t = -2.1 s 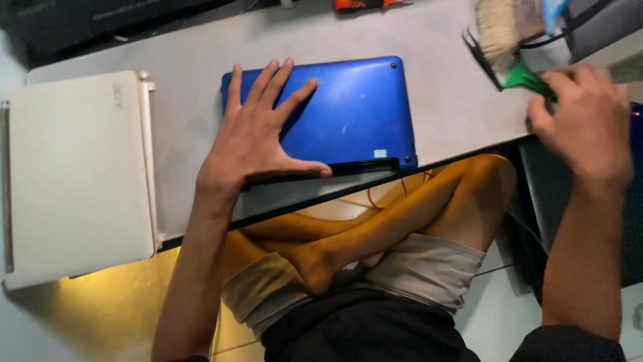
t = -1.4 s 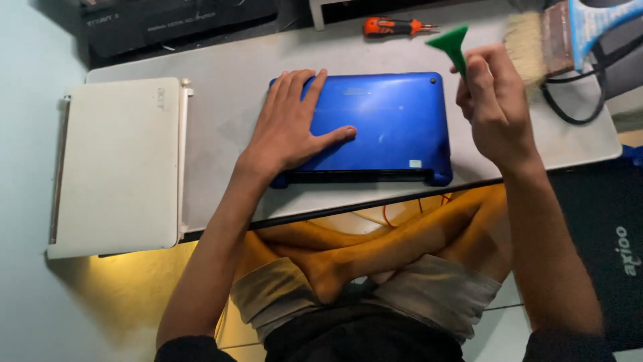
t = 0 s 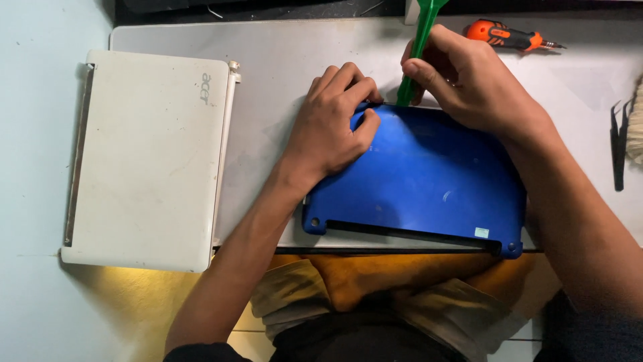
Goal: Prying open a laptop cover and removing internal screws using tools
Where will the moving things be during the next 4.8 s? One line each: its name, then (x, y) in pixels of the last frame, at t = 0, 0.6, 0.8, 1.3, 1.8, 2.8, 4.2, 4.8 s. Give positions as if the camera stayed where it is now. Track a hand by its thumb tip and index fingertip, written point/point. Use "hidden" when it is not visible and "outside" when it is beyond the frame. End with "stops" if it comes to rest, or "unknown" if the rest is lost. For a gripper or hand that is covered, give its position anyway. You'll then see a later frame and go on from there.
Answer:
blue laptop bottom cover: (417, 176) (416, 176) (414, 178) (411, 181) (424, 179) (349, 163) stops
black laptop body: (417, 179) (416, 179) (414, 181) (412, 185) (425, 182) (346, 163) stops
green plastic pry tool: (418, 45) (420, 58) (412, 69) (407, 83) (443, 64) (485, 72) (429, 81) (435, 71)
left hand: (368, 112)/(373, 107) (341, 91)/(361, 109) (346, 95)/(359, 112) (343, 92)/(354, 112) (366, 78)/(340, 67) (397, 126)/(354, 48) (386, 82)/(370, 59) (383, 75)/(372, 62)
right hand: (407, 65)/(411, 70) (404, 84)/(405, 83) (400, 80)/(402, 78) (410, 67)/(417, 70) (418, 86)/(422, 81) (516, 116)/(453, 60) (425, 84)/(438, 79) (411, 86)/(432, 81)

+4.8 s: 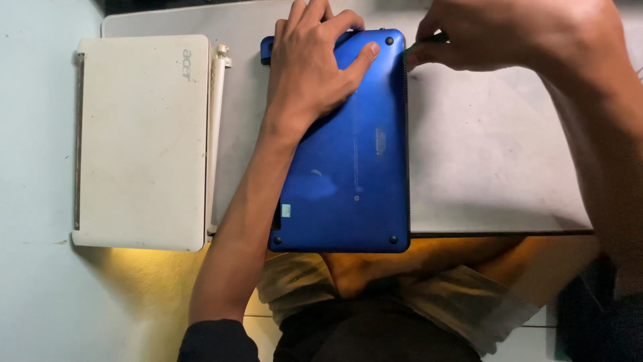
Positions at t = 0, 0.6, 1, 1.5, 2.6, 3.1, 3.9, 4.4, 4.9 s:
green plastic pry tool: (432, 41) (425, 44) (418, 50) (409, 55) (416, 53) (416, 51) (443, 54) (432, 53) (435, 69)
left hand: (373, 47)/(362, 33) (370, 41)/(361, 33) (364, 42)/(357, 35) (362, 38)/(356, 36) (363, 35)/(361, 30) (364, 33)/(362, 28) (367, 37)/(362, 29) (367, 33)/(359, 30) (372, 31)/(355, 34)
right hand: (407, 59)/(430, 54) (413, 65)/(449, 48) (445, 38)/(443, 60) (414, 49)/(443, 47) (414, 51)/(429, 60) (412, 45)/(452, 66) (423, 49)/(441, 59) (407, 46)/(433, 47) (414, 70)/(430, 73)

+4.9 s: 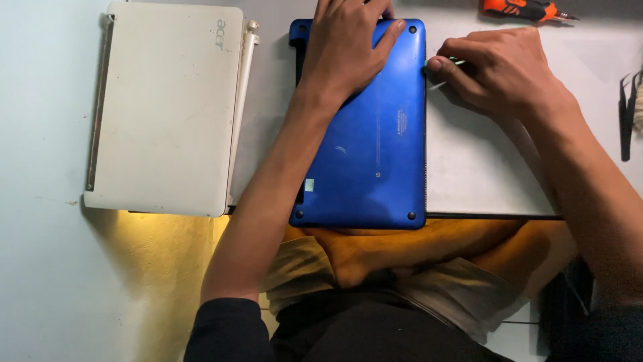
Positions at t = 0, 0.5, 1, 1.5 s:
right hand: (435, 62)/(448, 67) (434, 55)/(470, 72) (437, 57)/(453, 65) (439, 49)/(458, 58)

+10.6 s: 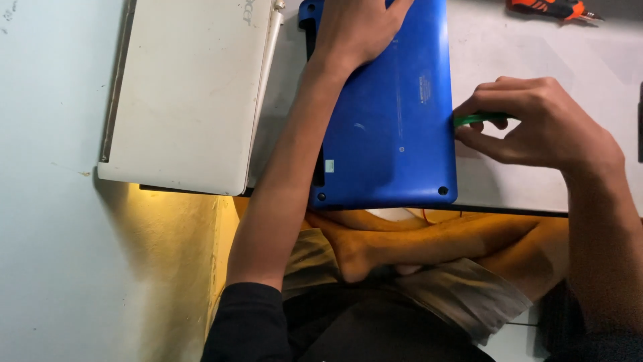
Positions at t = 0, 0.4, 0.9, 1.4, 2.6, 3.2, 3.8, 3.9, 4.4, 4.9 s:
blue laptop bottom cover: (384, 101) (387, 96) (392, 91) (411, 111) (184, 80) (187, 74) stops
black laptop body: (381, 101) (382, 102) (383, 104) (321, 179) (321, 179) (377, 107) (455, 96) (458, 91) (461, 91) (449, 116)
green plastic pry tool: (480, 119) (492, 134) (498, 56) (493, 61) outside outside (564, 7) outside outside outside
orange and black screwdriver: (551, 7) (551, 7) (551, 7) (551, 7) (551, 7) (551, 7) (551, 7) (551, 7) (551, 7) outside
left hand: outside/(394, 6) outside/(383, 20) outside/(375, 4) unknown
right hand: (461, 132)/(456, 128) (462, 146)/(468, 139) (495, 77)/(501, 84) (458, 91)/(445, 69) outside outside/(546, 8) (520, 22)/outside (527, 10)/outside outside (534, 5)/outside

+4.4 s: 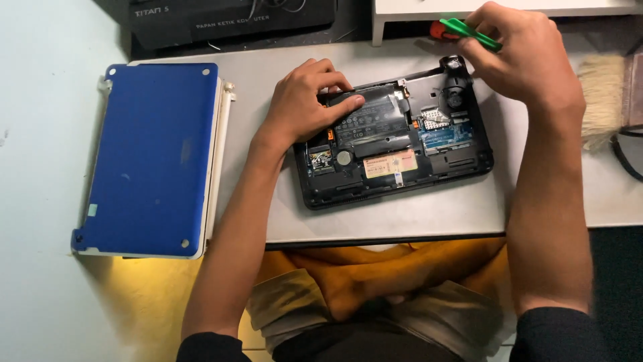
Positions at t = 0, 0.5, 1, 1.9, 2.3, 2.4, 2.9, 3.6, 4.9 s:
black laptop body: (390, 136) (383, 158) (388, 156) (390, 156) (390, 156) (390, 156) (388, 156) (389, 155) (383, 140)
green plastic pry tool: (472, 33) (438, 36) (412, 57) (361, 82) stops
orange and black screwdriver: (444, 30) (426, 36) (423, 87) (455, 57) (471, 41) (450, 39) (420, 54) (414, 109) (382, 134)
left hand: (362, 101)/(346, 98) (366, 117)/(353, 111) (367, 114)/(350, 111) (324, 121)/(341, 110) (370, 149)/(366, 128) (385, 175)/(384, 139) (389, 163)/(366, 160) (382, 160)/(379, 140) (377, 138)/(372, 105)
right hand: (464, 43)/(467, 33) (440, 55)/(466, 46) (436, 62)/(423, 62) (465, 21)/(463, 44) (439, 32)/(462, 52) (432, 39)/(453, 46) (407, 58)/(421, 60) (401, 115)/(409, 113) (388, 105)/(421, 117)

